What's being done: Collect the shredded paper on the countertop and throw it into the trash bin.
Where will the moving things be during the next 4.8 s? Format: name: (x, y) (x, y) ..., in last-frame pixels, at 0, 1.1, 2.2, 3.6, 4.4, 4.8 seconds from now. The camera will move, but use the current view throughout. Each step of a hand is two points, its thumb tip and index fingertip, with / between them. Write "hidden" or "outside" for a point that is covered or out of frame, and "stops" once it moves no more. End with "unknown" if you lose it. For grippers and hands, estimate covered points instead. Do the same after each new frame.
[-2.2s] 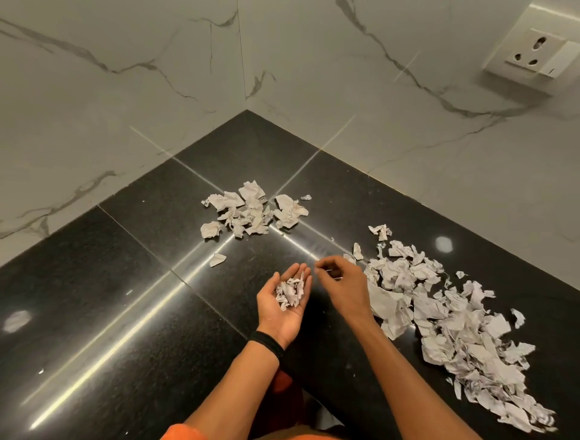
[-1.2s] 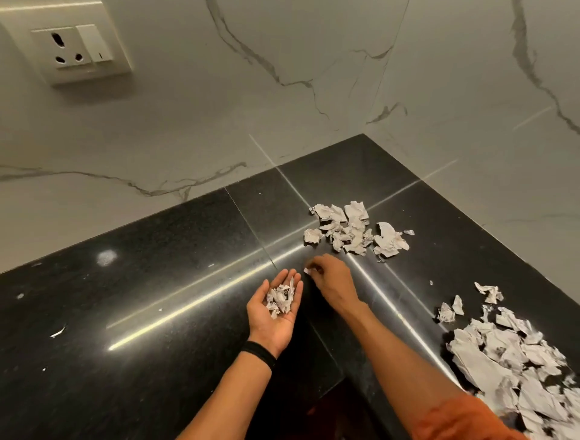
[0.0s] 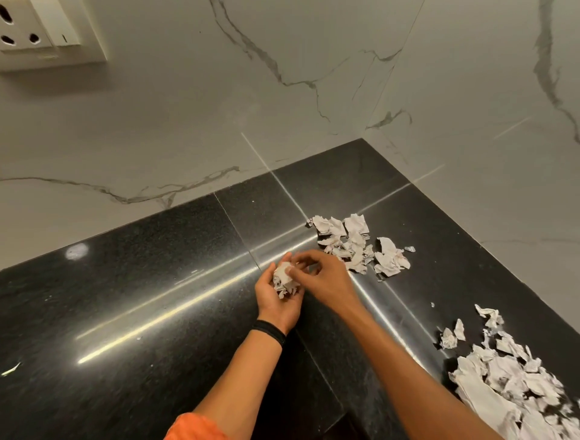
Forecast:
handful of white paper scraps: (285, 281) (293, 272) (310, 281) outside outside outside
left hand: (278, 265)/(293, 256) (288, 261)/(304, 252) (304, 266)/(319, 258) outside outside outside
right hand: (290, 269)/(292, 261) (295, 286)/(295, 274) (343, 280)/(352, 268) outside outside outside

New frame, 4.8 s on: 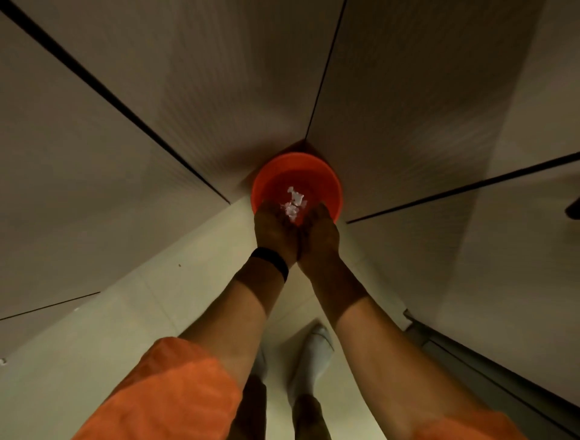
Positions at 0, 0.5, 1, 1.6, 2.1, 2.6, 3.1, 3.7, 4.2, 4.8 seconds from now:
left hand: (277, 203)/(293, 198) (272, 186)/(294, 181) unknown
right hand: (313, 206)/(305, 206) (322, 193)/(314, 187) unknown

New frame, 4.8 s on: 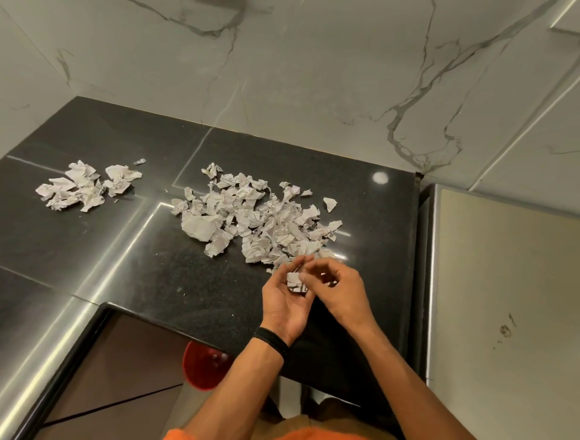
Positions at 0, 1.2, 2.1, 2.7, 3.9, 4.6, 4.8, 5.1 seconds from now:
handful of white paper scraps: (296, 282) (236, 281) (239, 287) (267, 285) (293, 285) (288, 285) (280, 287) (269, 288)
left hand: (291, 265)/(306, 262) (230, 267)/(248, 263) (234, 270)/(255, 265) (265, 268)/(286, 263) (289, 268)/(308, 261) (283, 269)/(302, 261) (275, 271)/(294, 263) (265, 272)/(286, 264)
right hand: (303, 275)/(305, 266) (236, 278)/(234, 273) (234, 285)/(233, 276) (350, 286)/(348, 268) (339, 284)/(337, 266) (326, 274)/(325, 263) (320, 288)/(323, 273) (332, 290)/(334, 280)

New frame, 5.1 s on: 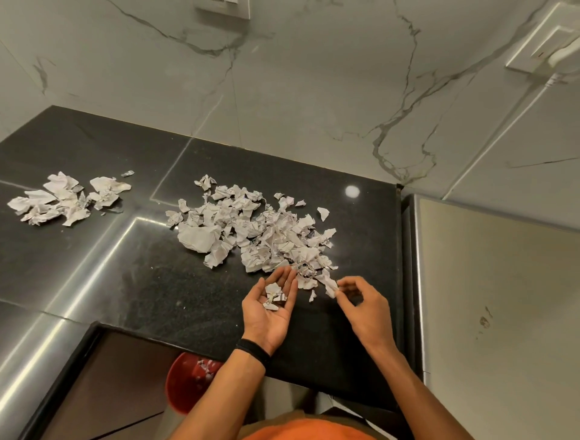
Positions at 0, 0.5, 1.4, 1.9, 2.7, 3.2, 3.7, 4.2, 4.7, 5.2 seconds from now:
handful of white paper scraps: (274, 295) (272, 297) (277, 297) (285, 292) (285, 294) (291, 297) (266, 299) (264, 304) (250, 305) (251, 305)
left hand: (269, 280)/(288, 271) (271, 278)/(291, 273) (276, 280)/(296, 278) (282, 274)/(300, 270) (284, 276)/(300, 270) (286, 276)/(305, 272) (265, 280)/(281, 275) (261, 284)/(279, 283) (250, 285)/(269, 282) (245, 288)/(265, 284)
right hand: (334, 293)/(337, 284) (312, 291)/(313, 283) (323, 274)/(323, 267) (335, 267)/(333, 258) (323, 276)/(323, 266) (310, 280)/(311, 271) (308, 287)/(308, 274) (300, 292)/(302, 281) (302, 288)/(305, 279) (262, 297)/(263, 292)

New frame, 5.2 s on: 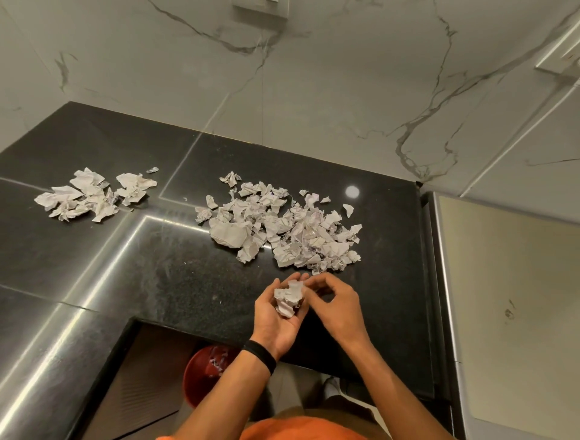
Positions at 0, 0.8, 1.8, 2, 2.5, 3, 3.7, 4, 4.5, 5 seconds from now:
handful of white paper scraps: (288, 298) (274, 301) (275, 297) (273, 297) (285, 289) (292, 288) (280, 289) (280, 292) (280, 293) (286, 287)
left hand: (283, 282)/(301, 278) (270, 285)/(288, 281) (270, 281)/(288, 275) (266, 281)/(284, 275) (279, 276)/(297, 267) (285, 273)/(304, 267) (274, 275)/(294, 267) (274, 277)/(293, 270) (274, 278)/(293, 271) (281, 271)/(299, 265)
right hand: (303, 290)/(304, 285) (316, 275)/(316, 269) (309, 282)/(308, 275) (309, 283)/(307, 279) (332, 278)/(331, 270) (315, 290)/(315, 279) (323, 274)/(322, 267) (330, 280)/(333, 271) (335, 276)/(334, 272) (331, 278)/(331, 270)

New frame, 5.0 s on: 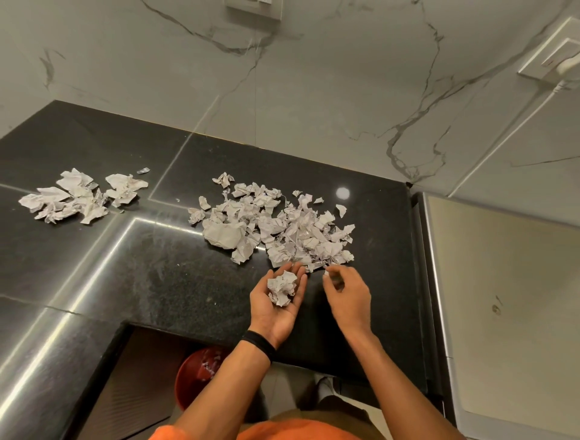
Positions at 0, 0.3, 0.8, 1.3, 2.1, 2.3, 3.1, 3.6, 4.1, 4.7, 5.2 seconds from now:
handful of white paper scraps: (282, 288) (275, 292) (274, 289) (269, 296) (280, 292) (274, 292) (278, 293) (275, 300) (226, 386) (202, 403) (205, 394)
left hand: (276, 271)/(294, 265) (268, 277)/(287, 270) (266, 273)/(287, 267) (262, 280)/(281, 274) (273, 277)/(293, 272) (268, 276)/(287, 271) (274, 275)/(293, 271) (268, 282)/(286, 275) (209, 374)/(222, 352) (195, 401)/(198, 396) (188, 406)/(197, 390)
right hand: (326, 278)/(326, 270) (323, 278)/(321, 273) (308, 272)/(308, 264) (310, 278)/(312, 265) (292, 299)/(291, 286) (325, 277)/(325, 267) (287, 291)/(286, 281) (293, 281)/(288, 271) (227, 356)/(214, 344) (206, 385)/(202, 386) (212, 383)/(210, 383)

